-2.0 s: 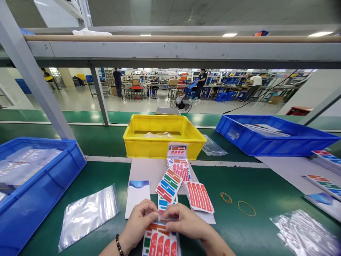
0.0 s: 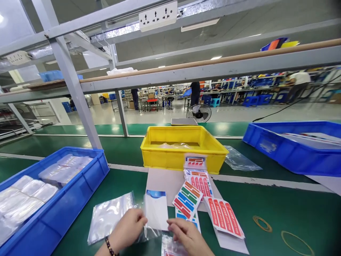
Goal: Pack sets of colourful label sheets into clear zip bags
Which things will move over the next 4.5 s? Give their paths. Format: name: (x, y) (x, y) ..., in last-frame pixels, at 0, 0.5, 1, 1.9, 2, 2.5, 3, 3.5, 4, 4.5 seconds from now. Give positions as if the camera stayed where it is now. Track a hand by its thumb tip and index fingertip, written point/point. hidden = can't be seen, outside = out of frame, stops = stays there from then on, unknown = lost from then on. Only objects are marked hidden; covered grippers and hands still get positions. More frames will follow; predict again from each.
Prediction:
clear zip bag: (145, 219) (170, 230) (175, 230) (175, 240) (174, 241) (174, 248) (189, 247) (188, 251) (190, 247) (189, 246)
white booklet with blue top: (157, 209) (157, 209) (157, 209) (157, 209) (157, 209) (157, 205) (170, 226) (170, 231) (171, 245) (170, 241)
multicolour label sheet: (188, 200) (188, 200) (188, 200) (188, 200) (188, 200) (188, 200) (188, 200) (185, 200) (177, 217) (172, 215)
left hand: (144, 218)/(143, 228) (172, 216)/(170, 227) (173, 224)/(167, 233) (159, 245)/outside outside (153, 202)/(176, 232) (169, 234)/(177, 223) (167, 214)/(174, 221) (169, 214)/(177, 222) (168, 215)/(173, 219)
right hand: (170, 224)/(166, 230) (174, 230)/(168, 220) (179, 215)/(179, 225) (169, 216)/(164, 215) (161, 220)/(157, 214) (169, 216)/(165, 218) (193, 195)/(196, 187) (197, 187)/(198, 191) (185, 195)/(189, 203) (183, 205)/(177, 194)

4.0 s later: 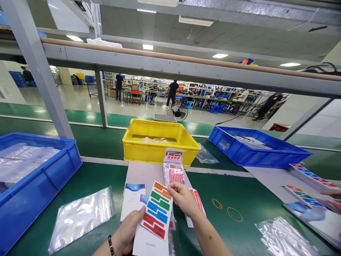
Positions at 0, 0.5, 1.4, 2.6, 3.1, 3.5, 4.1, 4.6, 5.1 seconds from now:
clear zip bag: (172, 238) (170, 237) (174, 236) (172, 248) (175, 244) hidden hidden hidden (156, 245)
multicolour label sheet: (157, 210) (153, 208) (172, 192) (133, 204) stops
multicolour label sheet: hidden hidden (153, 231) (151, 228) (148, 225) (147, 227) (148, 248) (153, 207) hidden
red label sheet: (192, 202) (192, 202) (192, 202) (192, 202) (189, 199) (155, 209) (152, 222) (152, 233) (162, 206)
left hand: (150, 208)/(157, 214) (149, 209)/(153, 211) (152, 219)/(162, 225) (152, 210)/(155, 215) (148, 207)/(150, 210) (142, 199)/(150, 206) (152, 212)/(153, 212) (156, 221)/(158, 222) (151, 230)/(153, 237)
right hand: (166, 187)/(168, 194) (164, 197)/(158, 187) (179, 176)/(176, 179) (184, 207)/(190, 207) (199, 209)/(191, 209) (162, 222)/(154, 213) (160, 213)/(157, 202) (160, 212)/(159, 210) (174, 193)/(174, 193)

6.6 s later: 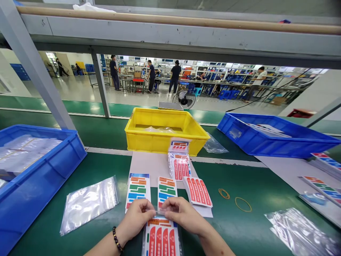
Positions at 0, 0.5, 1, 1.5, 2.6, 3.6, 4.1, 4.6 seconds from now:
clear zip bag: (91, 204) (91, 204) (91, 204) (94, 199) (137, 208) (138, 237) (135, 243) (135, 247)
left hand: (156, 212)/(153, 215) (158, 221)/(156, 224) (141, 193)/(143, 199) (98, 196)/(93, 201) (155, 207)/(150, 217) (133, 226)/(128, 234) (132, 226)/(135, 210) (133, 226)/(135, 209)
right hand: (165, 215)/(162, 212) (163, 222)/(164, 226) (167, 210)/(166, 212) (164, 203)/(167, 210) (155, 210)/(158, 220) (152, 243)/(159, 245) (135, 181)/(135, 176) (140, 179)/(137, 176)

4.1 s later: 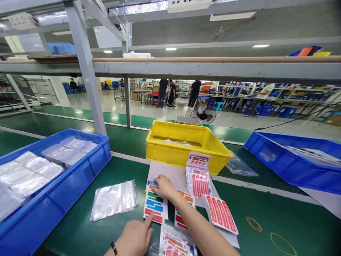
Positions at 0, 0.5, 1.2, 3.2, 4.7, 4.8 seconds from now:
multicolour label sheet: (155, 204) (154, 203) (168, 201) (183, 219) (186, 201) hidden
clear zip bag: (153, 247) (152, 251) (148, 246) (207, 249) hidden (192, 234)
white booklet with blue top: (155, 186) (155, 186) (161, 196) (174, 224) hidden hidden
red label sheet: (221, 213) (221, 213) (221, 213) (222, 208) (186, 222) (193, 205)
left hand: (151, 229)/(153, 215) (153, 229)/(153, 215) (148, 206)/(157, 227) (181, 219)/(187, 223) (187, 235)/(192, 234) (182, 238)/(183, 231)
right hand: (154, 188)/(153, 183) (159, 187)/(156, 184) (173, 178)/(173, 180) (234, 218)/(223, 214) (195, 207)/(192, 204) (206, 199)/(203, 198)

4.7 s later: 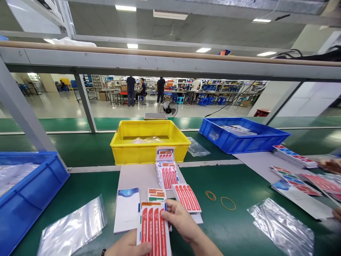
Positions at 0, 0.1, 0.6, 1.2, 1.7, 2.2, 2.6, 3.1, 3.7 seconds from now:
clear zip bag: hidden (157, 244) (154, 248) (151, 252) (150, 250) (152, 251) (151, 254) (145, 252) (145, 252)
red label sheet: (153, 230) (161, 206) (164, 191) (154, 219) outside outside outside outside hidden
clear zip bag: (74, 229) (74, 229) (74, 229) (74, 229) (74, 229) (74, 229) (74, 229) (74, 229) (75, 237)
left hand: (153, 247)/(161, 238) (149, 253)/(153, 240) (152, 241)/(149, 246) (149, 227)/(146, 235) (148, 221)/(147, 219) (147, 233)/(144, 235) (147, 237)/(146, 239) (129, 227)/(133, 229) (90, 232)/(91, 240)
right hand: (161, 208)/(160, 204) (171, 195)/(169, 193) (175, 187)/(175, 185) (162, 201)/(159, 196) (156, 235)/(152, 232) (157, 232)/(154, 231) (154, 234)/(157, 240) (154, 235)/(154, 237) (149, 220)/(152, 231)

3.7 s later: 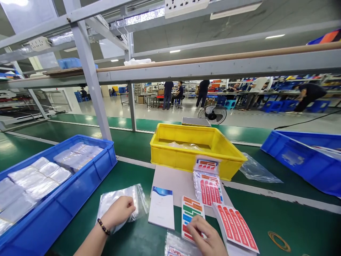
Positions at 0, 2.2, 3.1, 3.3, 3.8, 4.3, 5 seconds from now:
clear zip bag: (124, 206) hidden hidden (173, 236) (195, 243) (199, 251) (211, 255)
white booklet with blue top: (162, 207) (162, 207) (162, 207) (164, 193) (171, 224) (175, 232) (164, 207)
multicolour label sheet: (193, 217) (193, 217) (193, 217) (193, 217) (193, 217) (195, 196) (183, 229)
red label sheet: (236, 227) (236, 227) (236, 227) (236, 227) (236, 227) (236, 227) (228, 216)
left hand: (133, 208)/(133, 214) (173, 231)/(172, 227) (170, 250)/(159, 253) (163, 208)/(175, 233) (170, 218)/(175, 222) (175, 229)/(177, 230) (183, 221)/(181, 228)

